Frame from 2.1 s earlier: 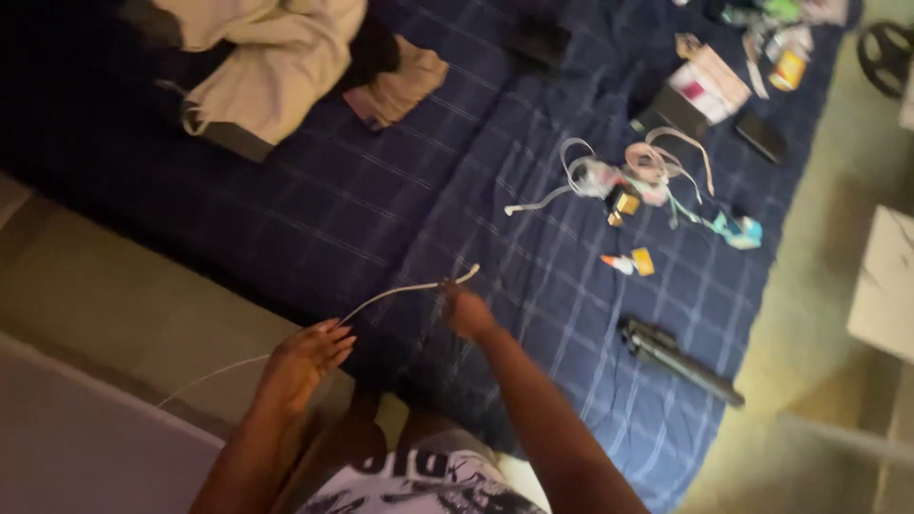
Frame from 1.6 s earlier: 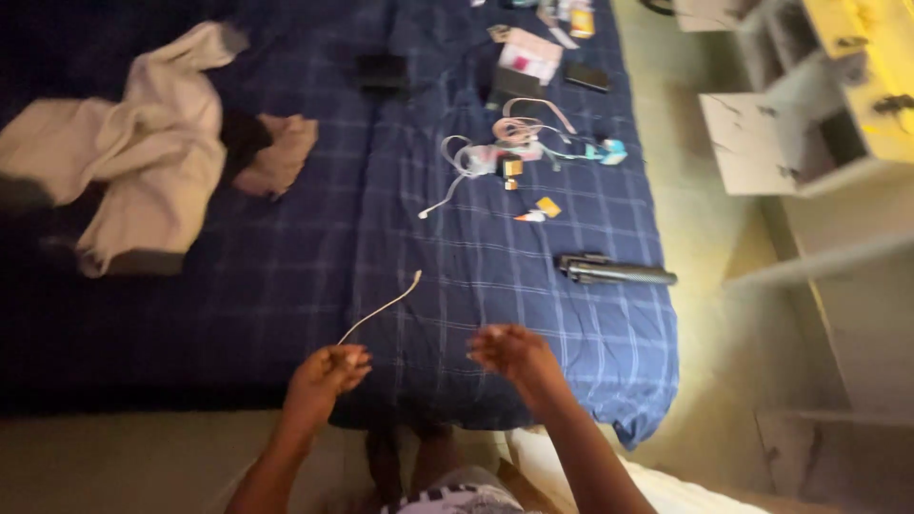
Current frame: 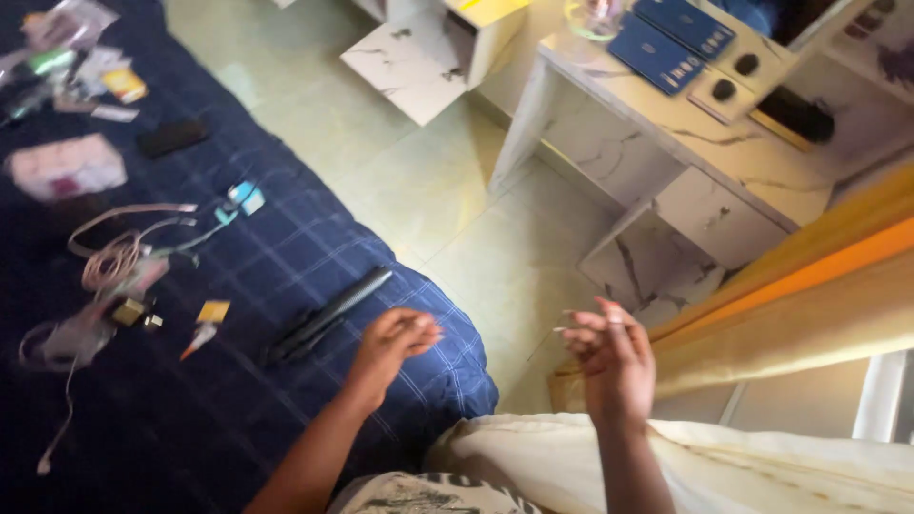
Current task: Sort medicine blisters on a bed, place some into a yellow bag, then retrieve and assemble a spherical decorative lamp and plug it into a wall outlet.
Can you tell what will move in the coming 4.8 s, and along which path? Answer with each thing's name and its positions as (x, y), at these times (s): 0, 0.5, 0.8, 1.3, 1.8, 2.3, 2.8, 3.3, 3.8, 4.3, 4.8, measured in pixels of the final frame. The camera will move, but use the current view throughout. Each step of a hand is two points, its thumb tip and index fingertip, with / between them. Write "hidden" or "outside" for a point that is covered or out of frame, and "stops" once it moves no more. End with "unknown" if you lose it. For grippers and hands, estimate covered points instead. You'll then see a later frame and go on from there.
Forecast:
clear spherical lamp with copper top: (597, 16) (597, 16) (597, 16) (597, 16) (597, 16) (597, 16) (594, 10) (593, 1) (516, 27) (409, 91) (386, 152)
left hand: (422, 319)/(429, 322) (507, 261)/(509, 266) (546, 208)/(548, 215) (563, 170)/(558, 174) (541, 72)/(535, 76) (573, 12)/(557, 24) outside/(561, 11) outside/(556, 1) (498, 23)/(476, 41) (398, 97)/(378, 118) (396, 170)/(381, 198)
right hand: (616, 317)/(603, 303) (648, 285)/(637, 278) (663, 200)/(648, 208) (682, 180)/(670, 186) (633, 50)/(629, 65) (635, 26)/(629, 39) (626, 16)/(610, 36) outside/(609, 12) (549, 6)/(530, 27) (427, 59)/(410, 81) (373, 114)/(359, 139)

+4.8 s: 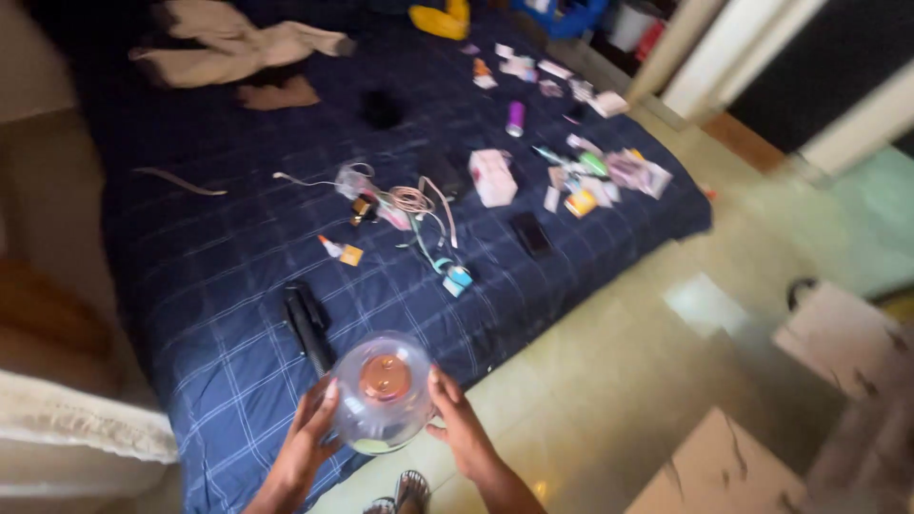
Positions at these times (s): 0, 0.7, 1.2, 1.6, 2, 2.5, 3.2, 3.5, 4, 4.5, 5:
clear spherical lamp with copper top: (383, 391) (261, 417) (212, 419) (223, 349) (248, 300) (172, 232) (99, 197) (96, 174) (88, 118) (80, 65) (128, 64)
left hand: (329, 392)/(332, 379) (190, 434)/(199, 424) (129, 416)/(162, 409) (154, 332)/(181, 340) (208, 244)/(244, 274) (146, 188)/(182, 226) (52, 193)/(69, 178) (72, 170)/(75, 169) (57, 116)/(79, 114) (60, 72)/(70, 53) (109, 52)/(125, 51)
right hand: (437, 379)/(435, 369) (319, 380)/(324, 371) (281, 398)/(302, 391) (282, 334)/(309, 329) (278, 292)/(319, 293) (189, 236)/(241, 246) (177, 204)/(152, 221) (134, 170)/(173, 188) (101, 132)/(158, 146) (84, 78)/(138, 82) (136, 102)/(179, 78)

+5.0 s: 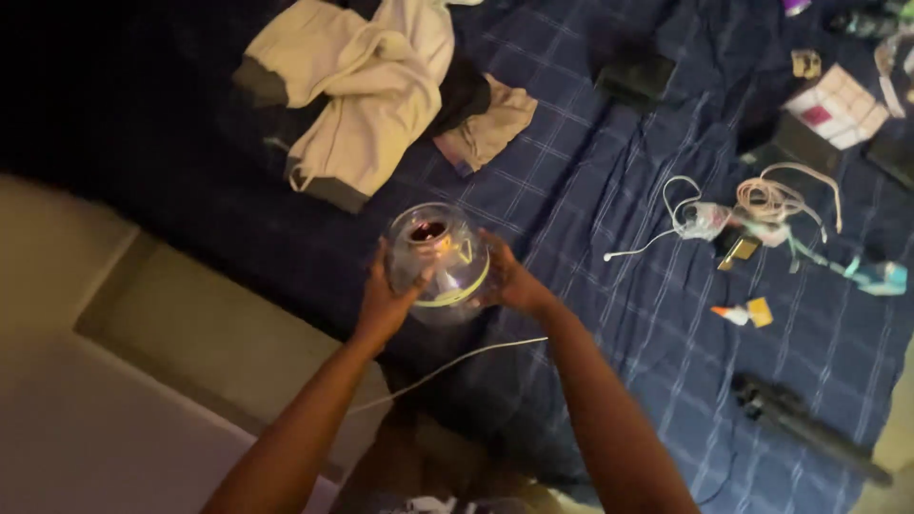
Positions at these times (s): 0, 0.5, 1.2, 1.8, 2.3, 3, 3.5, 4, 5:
clear spherical lamp with copper top: (437, 263) (436, 256) (449, 256) (447, 256) (443, 256) (445, 259) (445, 263) (447, 282) (436, 282)
long white power cable: (428, 377) (428, 377) (422, 374) (418, 375) (399, 378) (395, 382) (398, 382) (415, 382) (412, 380)
left hand: (430, 273)/(388, 236) (434, 250)/(396, 202) (439, 259)/(434, 223) (444, 257)/(431, 224) (441, 257)/(428, 224) (447, 265)/(436, 235) (436, 278)/(439, 232) (427, 302)/(420, 244) (402, 282)/(394, 260)
right hand: (472, 305)/(480, 229) (457, 302)/(479, 236) (564, 316)/(565, 321) (523, 304)/(524, 304) (471, 294)/(469, 297) (469, 295)/(473, 299) (464, 302)/(471, 305) (487, 301)/(497, 294) (480, 287)/(481, 279)

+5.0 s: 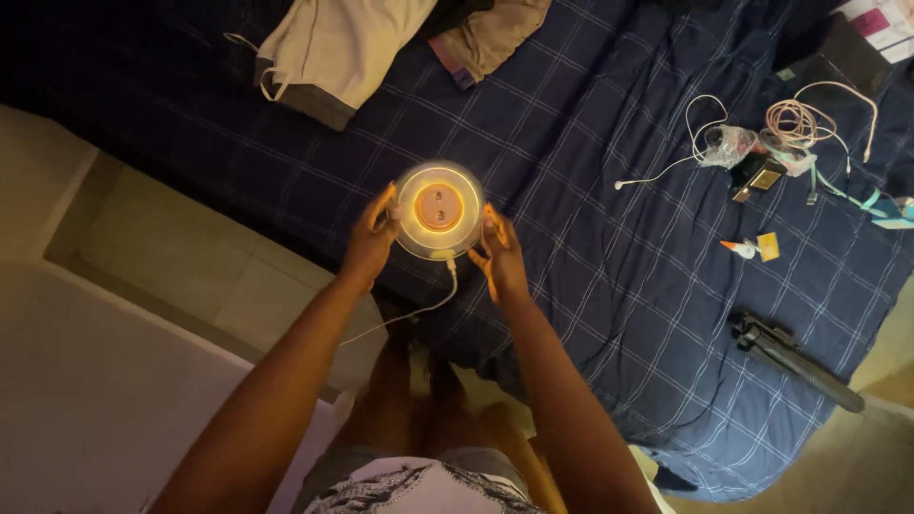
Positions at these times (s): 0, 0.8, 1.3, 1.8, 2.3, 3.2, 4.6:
clear spherical lamp with copper top: (438, 211) (432, 212) (415, 221) (291, 261) (169, 273) (72, 228) outside
long white power cable: (411, 314) (400, 314) (389, 327) (280, 382) (172, 352) (42, 336) outside
left hand: (401, 210)/(391, 185) (402, 206)/(387, 184) (358, 227)/(349, 208) (151, 321)/(192, 296) outside/(46, 319) outside outside
right hand: (488, 218)/(488, 208) (478, 204)/(486, 199) (458, 208)/(459, 204) (276, 250)/(299, 233) (41, 263)/(107, 241) outside/(15, 180) outside

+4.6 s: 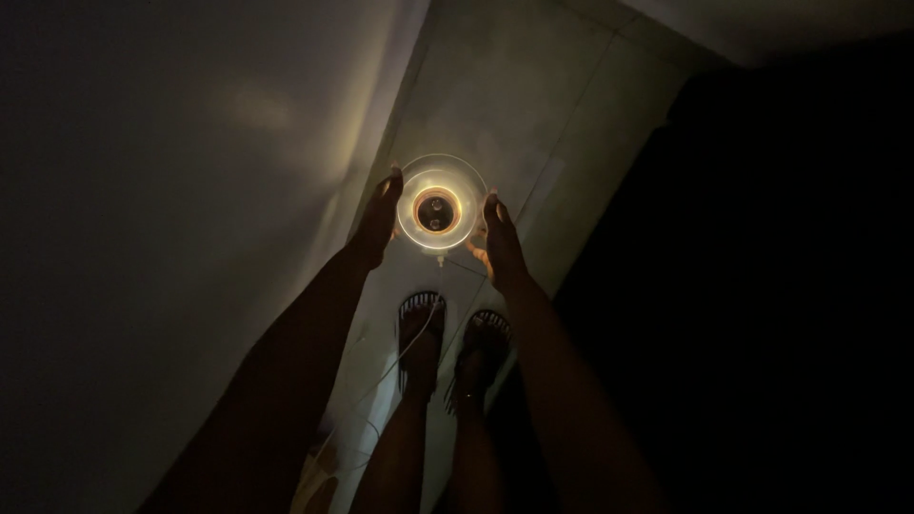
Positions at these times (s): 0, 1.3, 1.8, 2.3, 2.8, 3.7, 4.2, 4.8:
clear spherical lamp with copper top: (440, 204) (372, 332) (372, 332) (372, 332) hidden hidden hidden hidden
long white power cable: (400, 357) (402, 405) hidden hidden hidden hidden hidden hidden
left hand: (394, 169)/(395, 176) (421, 375)/(423, 365) (433, 429)/(436, 424) outside outside outside outside outside
right hand: (494, 196)/(493, 197) (466, 413)/(450, 427) (524, 442)/(520, 454) outside outside outside outside outside

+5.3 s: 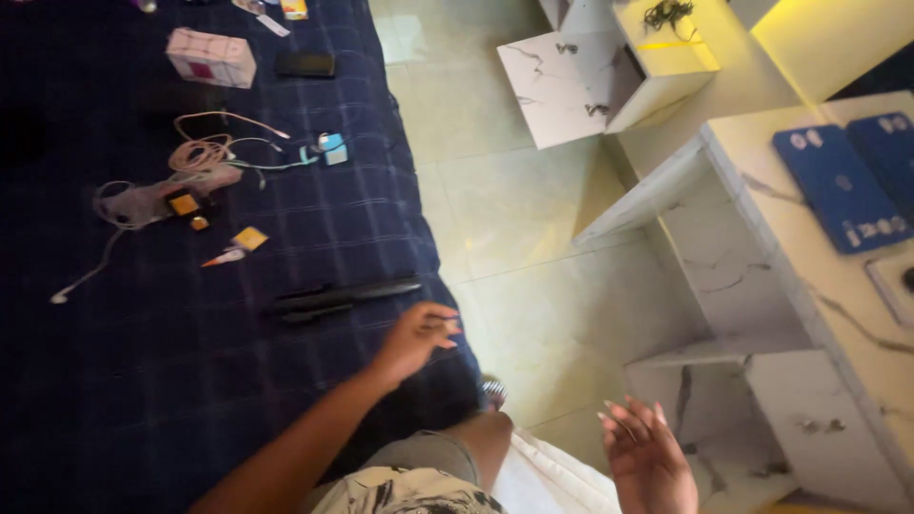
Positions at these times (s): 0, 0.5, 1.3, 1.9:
left hand: (451, 329)/(456, 320) (559, 216)/(551, 211) (431, 57)/(435, 72) (339, 52)/(341, 55)
right hand: (664, 422)/(636, 406) (708, 288)/(687, 281) (493, 2)/(487, 11) outside

